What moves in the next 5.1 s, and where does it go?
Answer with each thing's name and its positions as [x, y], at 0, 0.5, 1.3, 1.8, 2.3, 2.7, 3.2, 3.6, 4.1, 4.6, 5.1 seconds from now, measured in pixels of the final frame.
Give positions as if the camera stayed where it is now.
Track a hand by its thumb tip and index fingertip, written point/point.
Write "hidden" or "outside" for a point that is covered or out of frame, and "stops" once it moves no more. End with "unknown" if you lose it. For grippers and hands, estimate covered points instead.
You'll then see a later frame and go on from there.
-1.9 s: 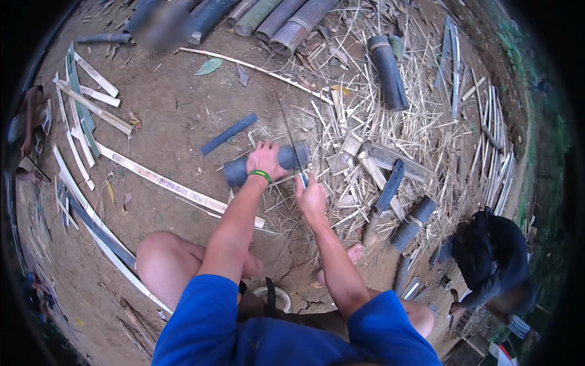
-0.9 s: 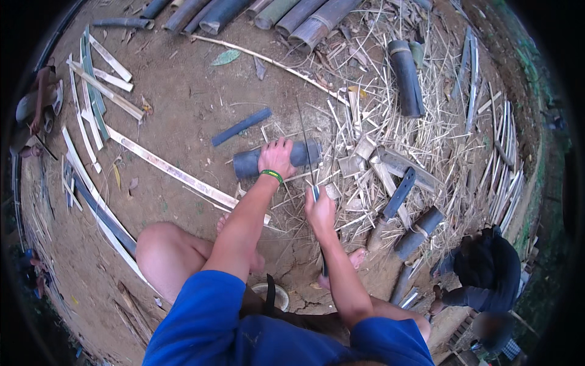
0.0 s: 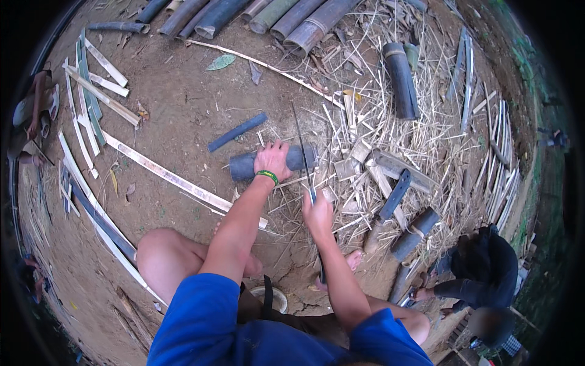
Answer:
folding hand saw: [312, 192] [320, 210] [313, 190] [312, 180] [318, 213] [316, 210] [309, 164] [311, 169] [319, 219] [312, 173] [314, 192]
right hand: [307, 188]/[314, 190] [312, 202]/[319, 201] [308, 190]/[314, 192] [307, 183]/[313, 186] [309, 203]/[316, 201] [309, 197]/[315, 198] [305, 172]/[312, 173] [308, 178]/[313, 181] [311, 204]/[316, 203] [308, 177]/[315, 181] [309, 187]/[316, 188]

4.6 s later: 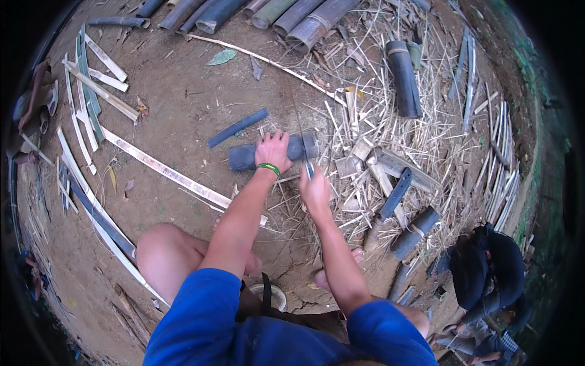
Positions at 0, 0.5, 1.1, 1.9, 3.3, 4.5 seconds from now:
folding hand saw: [310, 169] [312, 188] [329, 184] [319, 212] [309, 169] [306, 158]
right hand: [307, 174]/[313, 178] [307, 184]/[314, 184] [321, 181]/[323, 183] [312, 211]/[318, 212] [304, 174]/[311, 177] [303, 157]/[309, 158]

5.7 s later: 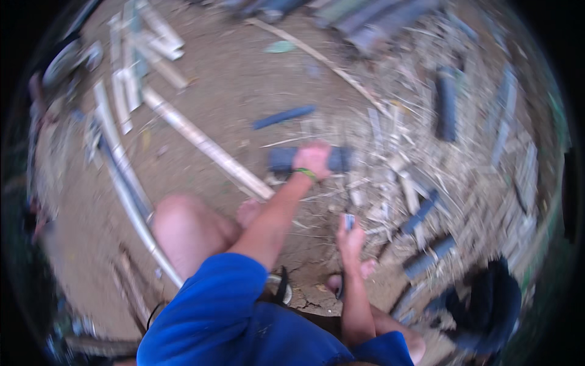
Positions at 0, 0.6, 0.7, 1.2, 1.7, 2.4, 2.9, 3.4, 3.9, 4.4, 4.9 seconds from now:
folding hand saw: [349, 220] [356, 213] [356, 213] [356, 214] [354, 213] [352, 216] [354, 224] [347, 215] [348, 218] [348, 218] [349, 188]
right hand: [344, 216]/[350, 217] [349, 207]/[355, 210] [349, 207]/[354, 210] [348, 207]/[354, 210] [347, 206]/[354, 209] [344, 214]/[353, 208] [347, 220]/[357, 211] [342, 212]/[350, 204] [344, 216]/[350, 208] [343, 216]/[349, 210] [342, 191]/[347, 193]

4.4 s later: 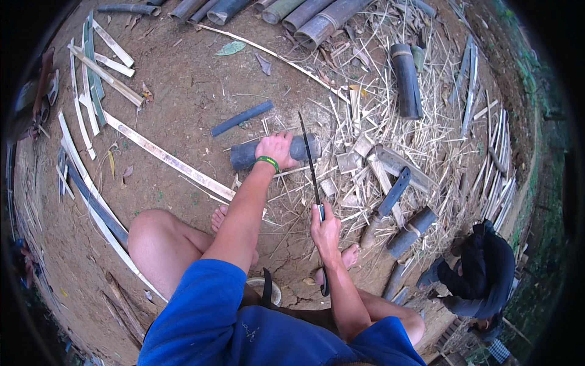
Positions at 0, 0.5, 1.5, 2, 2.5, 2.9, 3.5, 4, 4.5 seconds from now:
folding hand saw: [322, 209] [317, 179] [314, 183] [314, 182] [326, 207] [324, 179] [330, 182] [324, 214] [313, 170]
right hand: [316, 207]/[321, 200] [311, 183]/[317, 184] [310, 179]/[314, 184] [309, 187]/[314, 190] [316, 196]/[322, 201] [315, 176]/[323, 179] [321, 186]/[327, 185] [316, 203]/[320, 201] [310, 179]/[313, 179]

